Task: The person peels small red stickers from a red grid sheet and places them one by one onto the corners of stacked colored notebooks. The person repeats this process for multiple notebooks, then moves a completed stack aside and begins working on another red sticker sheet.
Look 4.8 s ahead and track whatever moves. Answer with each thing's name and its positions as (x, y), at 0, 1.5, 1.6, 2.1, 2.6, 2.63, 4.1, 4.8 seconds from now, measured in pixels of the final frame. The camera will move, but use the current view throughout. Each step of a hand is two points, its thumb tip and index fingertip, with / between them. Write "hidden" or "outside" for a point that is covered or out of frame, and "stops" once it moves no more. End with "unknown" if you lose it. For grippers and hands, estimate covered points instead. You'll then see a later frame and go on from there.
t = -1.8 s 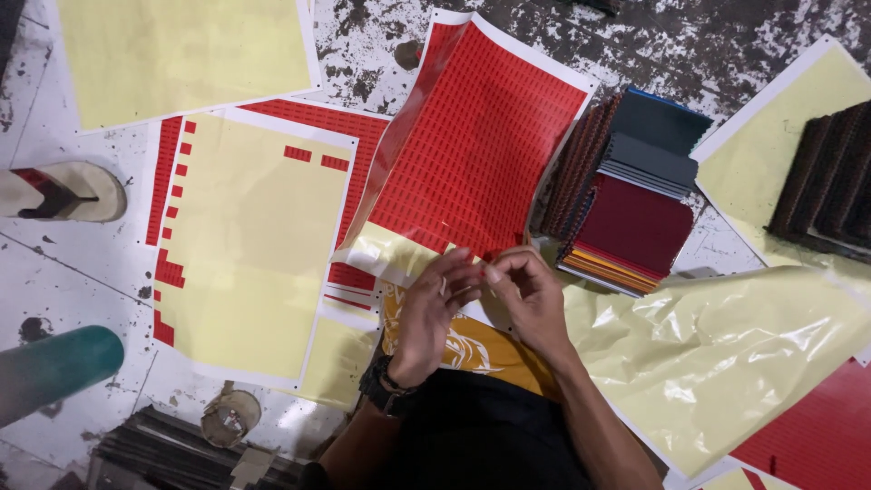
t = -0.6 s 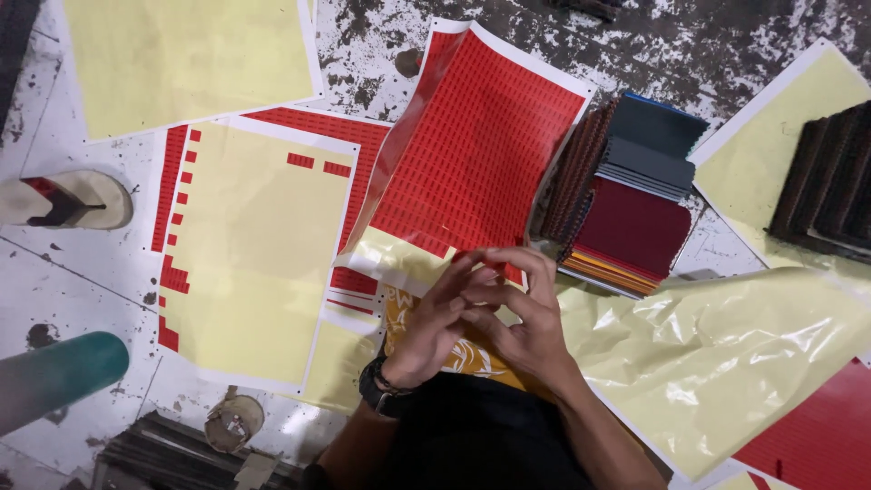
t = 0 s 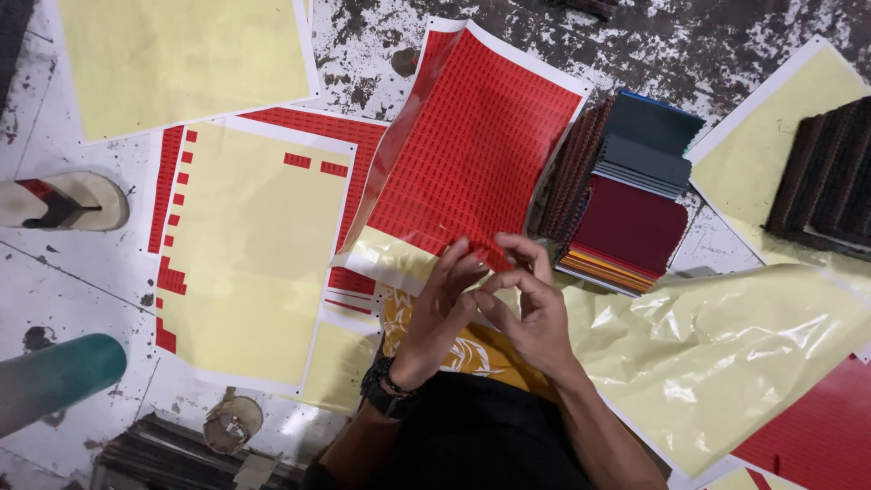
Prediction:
left hand: (473, 299)/(459, 241) (439, 276)/(429, 225) (441, 283)/(433, 228) (421, 276)/(407, 226) (421, 277)/(412, 222) (421, 276)/(412, 221) (428, 296)/(418, 230) (405, 285)/(396, 228)
right hand: (475, 295)/(481, 289) (477, 271)/(477, 261) (464, 265)/(475, 256) (458, 259)/(462, 251) (462, 260)/(466, 249) (461, 260)/(465, 250) (457, 261)/(461, 255) (455, 267)/(463, 241)

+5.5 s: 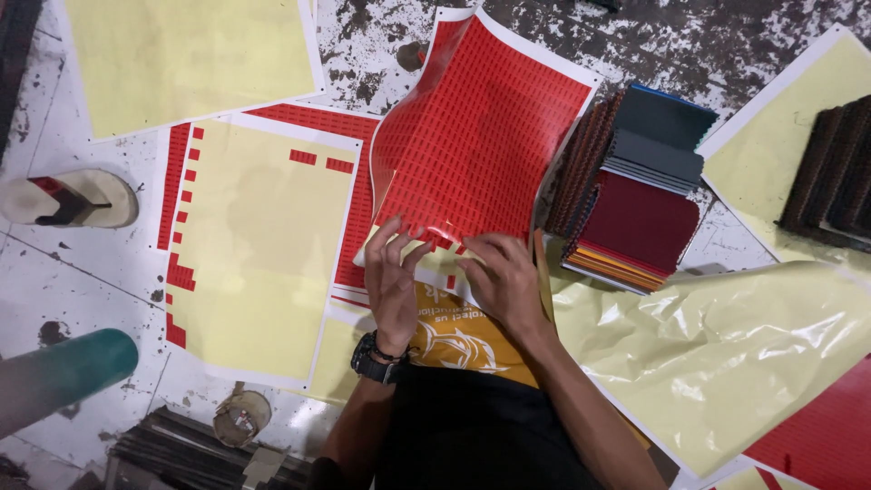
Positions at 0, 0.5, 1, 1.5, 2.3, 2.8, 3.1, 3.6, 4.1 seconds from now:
small red sticker: hidden hidden hidden hidden (651, 248) (684, 165) (638, 103) stops
left hand: (406, 279)/(393, 226) (382, 270)/(392, 220) (423, 238)/(453, 213) (652, 283)/(663, 241) (633, 230)/(643, 187) (636, 178)/(618, 107) (624, 105)/(633, 20) (633, 103)/(634, 24) (623, 96)/(615, 26)
right hand: (461, 258)/(463, 240) (463, 263)/(466, 258) (470, 314)/(502, 274) (666, 290)/(662, 280) (687, 249)/(664, 259) (707, 177)/(704, 173) (656, 108)/(651, 108) (641, 117)/(638, 111) (665, 123)/(669, 122)

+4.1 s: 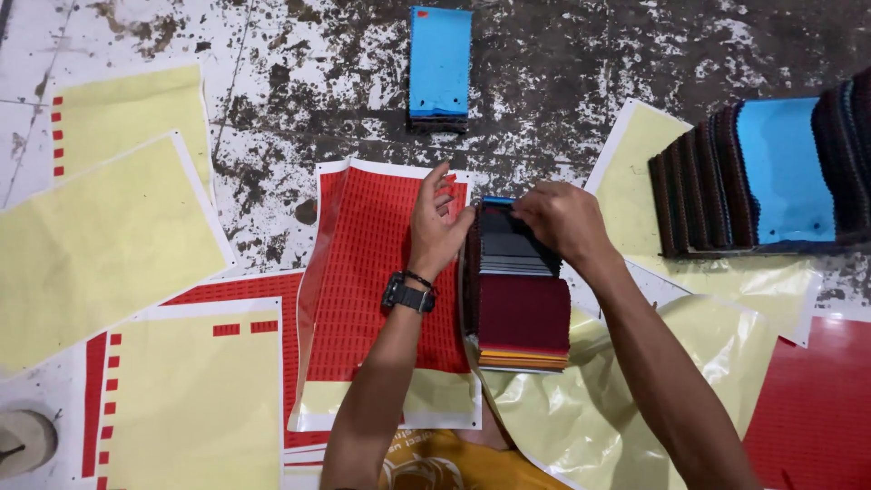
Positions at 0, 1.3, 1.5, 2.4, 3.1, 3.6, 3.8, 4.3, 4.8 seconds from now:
left hand: (472, 211)/(444, 163) (468, 225)/(486, 210) (470, 219)/(486, 213) (477, 235)/(495, 190) (457, 225)/(471, 189) (471, 222)/(491, 216) (472, 219)/(491, 214) (444, 226)/(454, 191) (471, 232)/(496, 197)
right hand: (520, 215)/(522, 214) (500, 217)/(500, 214) (506, 224)/(506, 208) (508, 222)/(501, 217) (509, 217)/(505, 214) (502, 225)/(500, 220) (519, 220)/(511, 195) (522, 247)/(522, 242) (501, 226)/(497, 223)

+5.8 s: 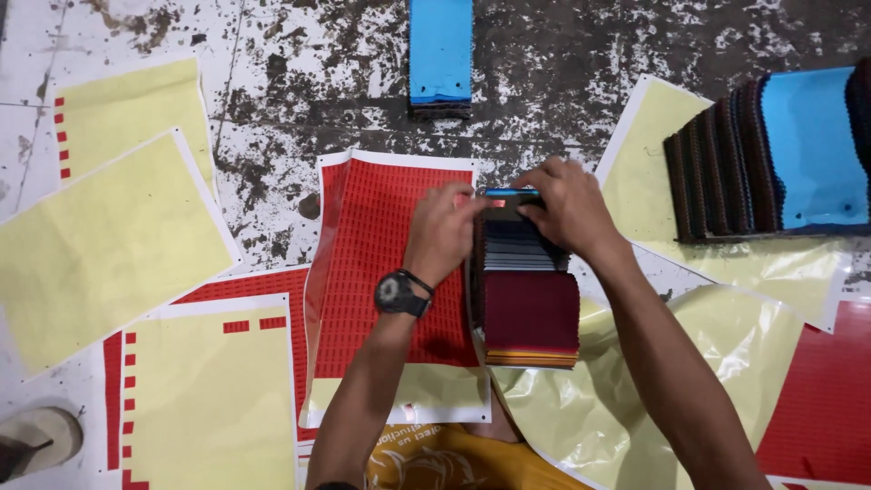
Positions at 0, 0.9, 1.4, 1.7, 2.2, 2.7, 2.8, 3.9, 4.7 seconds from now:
left hand: (469, 214)/(486, 204) (468, 191)/(491, 173) (461, 211)/(473, 199) (470, 216)/(484, 210) (471, 218)/(486, 206) (473, 190)/(484, 168) (482, 185)/(502, 160) (472, 200)/(479, 176) (495, 213)/(486, 182)
right hand: (525, 213)/(518, 187) (513, 221)/(507, 216) (504, 207)/(499, 204) (506, 209)/(504, 206) (522, 209)/(520, 192) (520, 249)/(515, 233) (515, 228)/(507, 212) (510, 213)/(508, 209) (530, 211)/(526, 198)

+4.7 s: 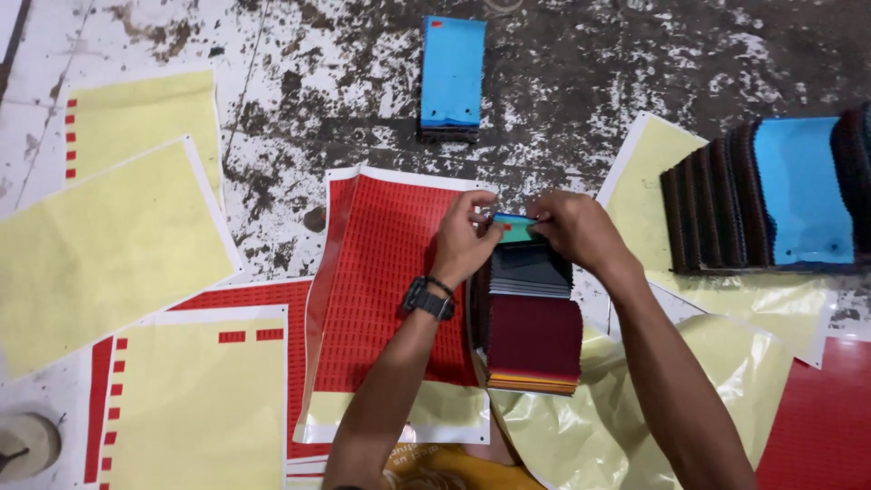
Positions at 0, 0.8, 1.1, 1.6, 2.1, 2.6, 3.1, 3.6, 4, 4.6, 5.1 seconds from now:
multicolored fabric swatch stack with blue top: (532, 301) (536, 300) (534, 302) (531, 301) (532, 299) (530, 299) (530, 314) (535, 317) (530, 280) (535, 292) (540, 299)
left hand: (500, 229)/(493, 198) (496, 226)/(515, 241) (491, 234)/(493, 260) (492, 257)/(496, 255) (516, 240)/(502, 233) (509, 241)/(486, 213) (511, 251)/(505, 230) (518, 260)/(520, 244) (480, 214)/(506, 212) (521, 208)/(518, 209) (521, 249)/(526, 224)
right hand: (534, 230)/(531, 216) (535, 293)/(519, 240) (529, 305)/(517, 239) (534, 260)/(496, 211) (568, 281)/(574, 240) (539, 399)/(535, 377) (531, 388)/(532, 376) (545, 381)/(540, 356) (566, 286)/(553, 282) (546, 254)/(565, 190) (554, 285)/(546, 232)

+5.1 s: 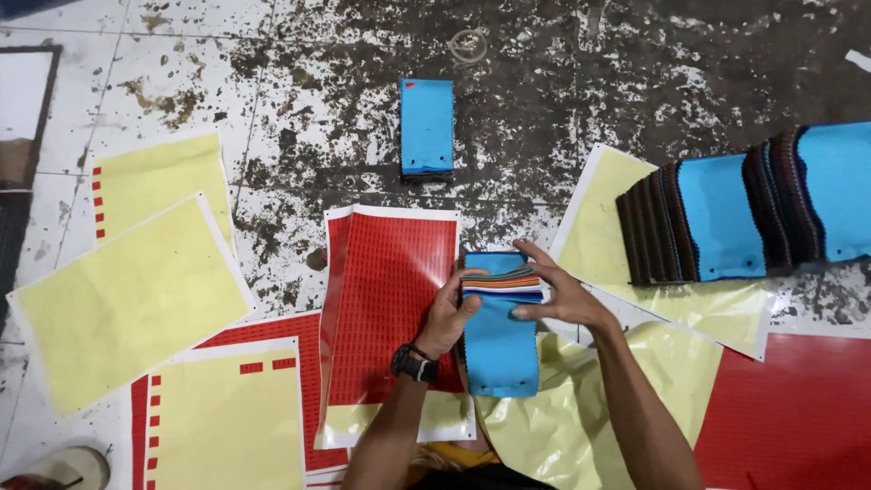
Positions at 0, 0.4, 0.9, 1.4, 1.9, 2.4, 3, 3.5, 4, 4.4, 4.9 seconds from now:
multicolored fabric swatch stack with blue top: (501, 331) (501, 336) (514, 303) (451, 152) (435, 125) (436, 121) (429, 123) stops
thick fabric swatch stack with blue top: hidden hidden (469, 263) (469, 263) (469, 263) (469, 263) (469, 263) (469, 263) (496, 309) stops
left hand: (479, 295)/(486, 269) (480, 305)/(486, 277) (489, 340)/(465, 275) (433, 180)/(419, 165) (406, 138)/(398, 152) (407, 136)/(403, 146) (392, 107)/(387, 107) (402, 127)/(377, 116) (484, 278)/(463, 254) (480, 277)/(454, 271) (485, 278)/(456, 274)
right hand: (511, 318)/(504, 273) (512, 329)/(509, 297) (528, 287)/(535, 254) (450, 99)/(445, 81) (423, 78)/(430, 85) (433, 76)/(438, 82) (447, 53)/(449, 68) (471, 81)/(468, 89) (529, 288)/(530, 270) (517, 295)/(531, 272) (519, 293)/(529, 270)

